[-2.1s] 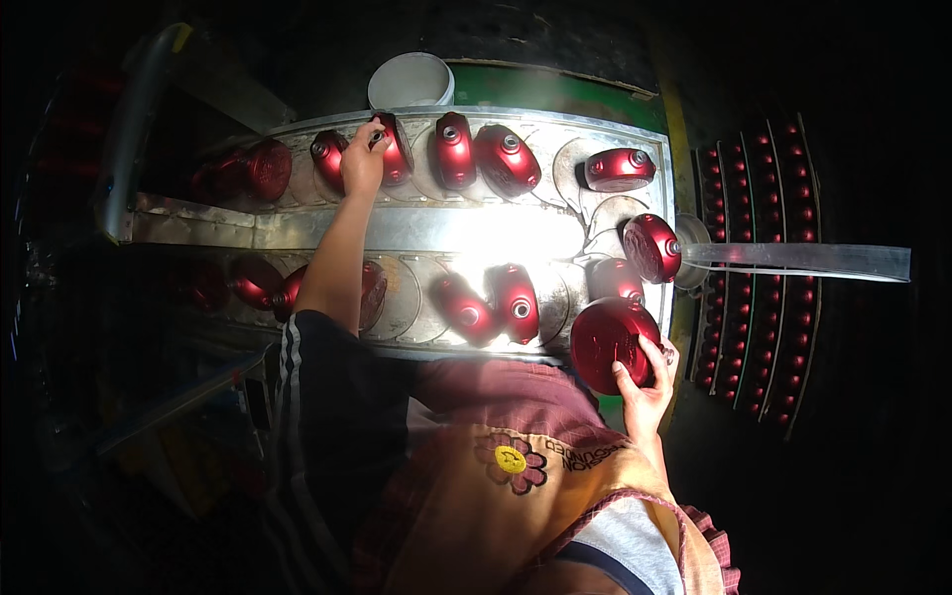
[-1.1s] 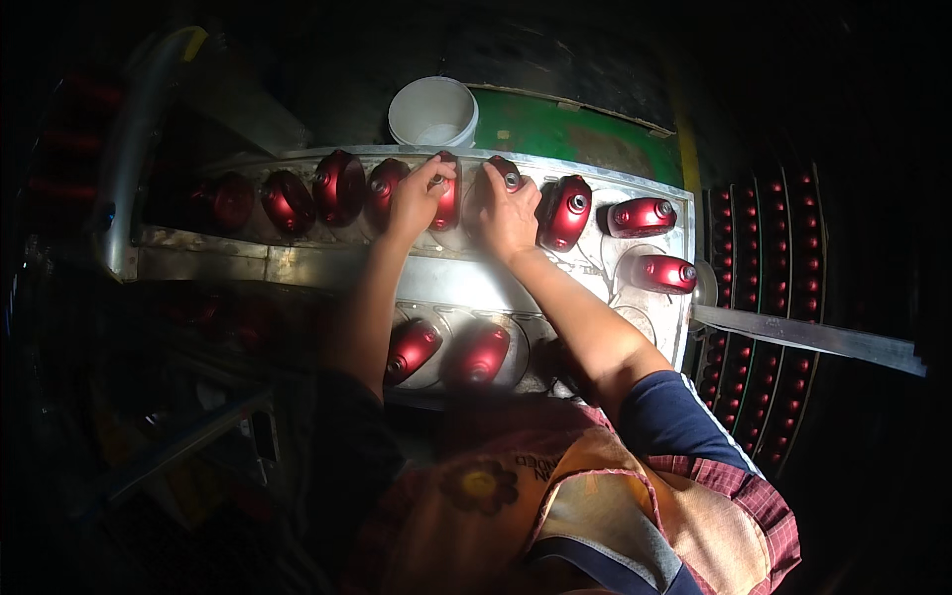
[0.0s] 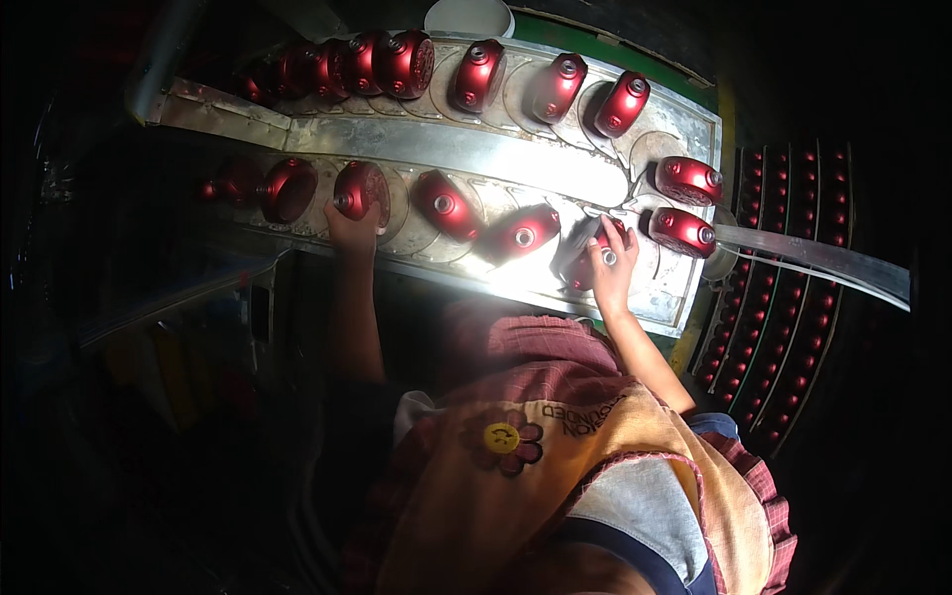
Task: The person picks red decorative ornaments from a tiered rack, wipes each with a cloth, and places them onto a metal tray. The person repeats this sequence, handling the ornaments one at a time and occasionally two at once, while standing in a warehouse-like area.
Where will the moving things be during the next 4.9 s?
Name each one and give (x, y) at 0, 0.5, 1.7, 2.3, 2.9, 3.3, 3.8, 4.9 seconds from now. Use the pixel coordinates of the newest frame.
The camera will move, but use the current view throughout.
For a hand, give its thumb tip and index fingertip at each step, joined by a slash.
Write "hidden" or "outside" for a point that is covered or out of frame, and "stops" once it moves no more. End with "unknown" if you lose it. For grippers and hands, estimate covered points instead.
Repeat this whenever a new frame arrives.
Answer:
red round bottle ornament: hidden hidden (888, 353) (892, 322) (885, 303) (821, 264) (791, 234) (877, 276)
red round bottle ornament: hidden hidden (877, 379) (876, 355) (862, 373) (868, 329) (847, 279) (865, 332)
left hand: (375, 203)/(340, 196) (517, 232)/(513, 200) (763, 320)/(766, 321) (878, 310)/(886, 313) (871, 277)/(873, 260) (804, 249)/(805, 252) (775, 225)/(785, 234) (874, 277)/(885, 270)
right hand: (589, 244)/(603, 218) (634, 260)/(650, 237) (773, 377)/(783, 371) (865, 348)/(874, 352) (849, 388)/(853, 386) (855, 326)/(855, 308) (838, 277)/(836, 257) (858, 351)/(870, 348)

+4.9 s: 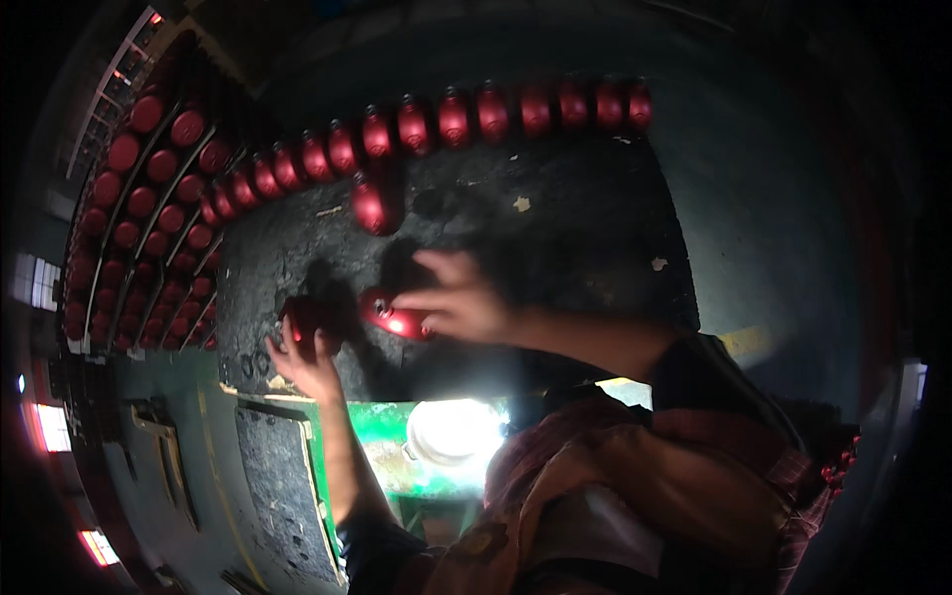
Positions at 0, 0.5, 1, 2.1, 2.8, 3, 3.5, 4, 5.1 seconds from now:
red round bottle ornament: (308, 327) (299, 349) stops
red round bottle ornament: (492, 112) (487, 114) (501, 135) (384, 521) (346, 382) (352, 380) hidden hidden (363, 391)
red round bottle ornament: (640, 106) (631, 111) (682, 147) (401, 494) (551, 303) (556, 292) (565, 305) stops
red round bottle ornament: (378, 201) (378, 201) (378, 201) (378, 201) (378, 201) (378, 201) (378, 201) (361, 208) (395, 534)
red round bottle ornament: (610, 106) (610, 106) (610, 106) (610, 106) (610, 106) (610, 106) (610, 106) (617, 94) (460, 472)
left hand: (316, 329)/(285, 312) (494, 120)/(487, 88) (497, 151)/(488, 100) (395, 538)/(394, 510) (369, 400)/(342, 382) (366, 403)/(328, 385) (279, 347)/(275, 269) (385, 211)/(364, 181) (375, 546)/(375, 504)
right hand: (442, 311)/(415, 291) (614, 103)/(619, 84) (690, 146)/(703, 118) (399, 473)/(376, 497) (554, 312)/(537, 285) (563, 320)/(545, 290) (646, 219)/(646, 173) (611, 109)/(609, 79) (452, 449)/(427, 472)

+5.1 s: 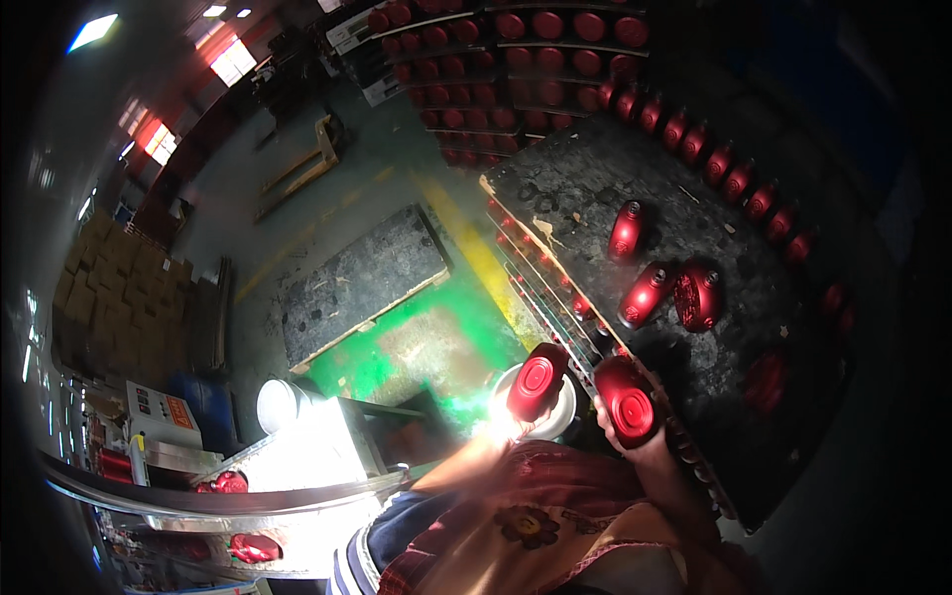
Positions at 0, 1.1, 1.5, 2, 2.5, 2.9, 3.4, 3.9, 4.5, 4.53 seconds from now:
red round bottle ornament: (537, 384) (604, 380) (719, 348) (724, 361) stops
red round bottle ornament: (628, 399) (772, 462) (810, 417) (806, 425) stops
red round bottle ornament: (799, 248) (799, 248) (799, 248) (801, 240) (792, 253) (651, 306) (497, 379) (471, 385) (653, 347) (655, 345)
red round bottle ornament: (846, 318) (846, 318) (846, 318) (846, 306) (846, 335) (818, 405) (606, 379) (589, 405) (756, 455) (756, 454)
left hand: (521, 372)/(546, 354) (589, 356)/(597, 328) (715, 371)/(735, 348) (798, 259)/(810, 238) (794, 256)/(811, 233) (658, 282)/(644, 248) (481, 415)/(504, 400) (479, 396)/(507, 390) (654, 365)/(673, 342) (660, 365)/(679, 343)
right hand: (651, 378)/(616, 375) (802, 456)/(811, 429) (796, 419)/(817, 396) (840, 319)/(854, 297) (854, 340)/(867, 322) (861, 398)/(851, 368) (623, 381)/(598, 357) (618, 411)/(605, 382) (754, 464)/(776, 444) (754, 461)/(776, 442)

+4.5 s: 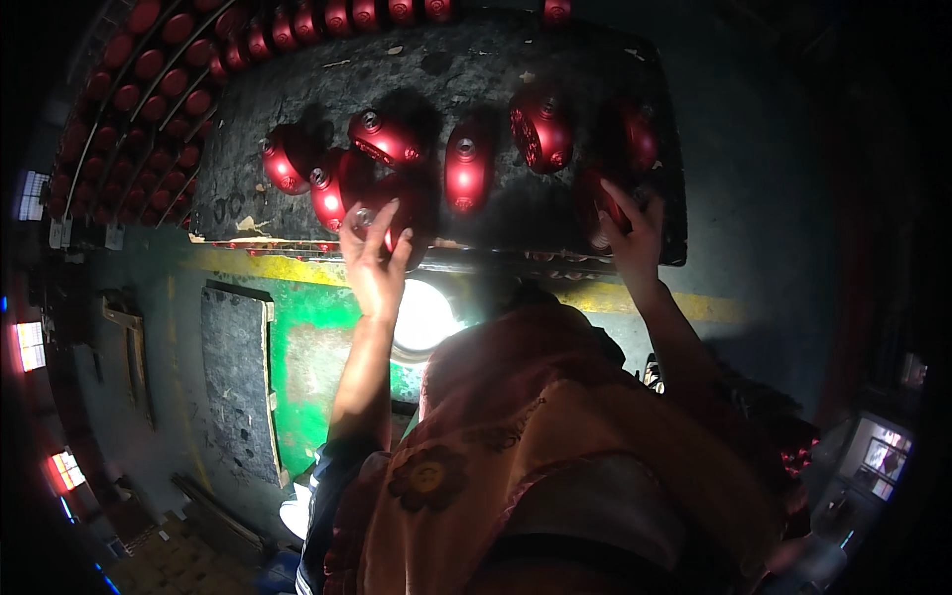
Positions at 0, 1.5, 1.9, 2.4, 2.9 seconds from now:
red round bottle ornament: (541, 128) (539, 142) (554, 323) (535, 517) outside
red round bottle ornament: (467, 164) (468, 189) (479, 409) (522, 589) outside
red round bottle ornament: (390, 223) (422, 232) (502, 462) outside outside
red round bottle ornament: (602, 205) (594, 205) (606, 337) (569, 502) outside
left hand: (407, 235)/(396, 205) (467, 184)/(468, 163) (486, 416)/(476, 390) (520, 592)/(513, 589) outside
right hand: (605, 216)/(607, 183) (545, 141)/(536, 121) (589, 324)/(569, 312) (542, 513)/(525, 515) outside

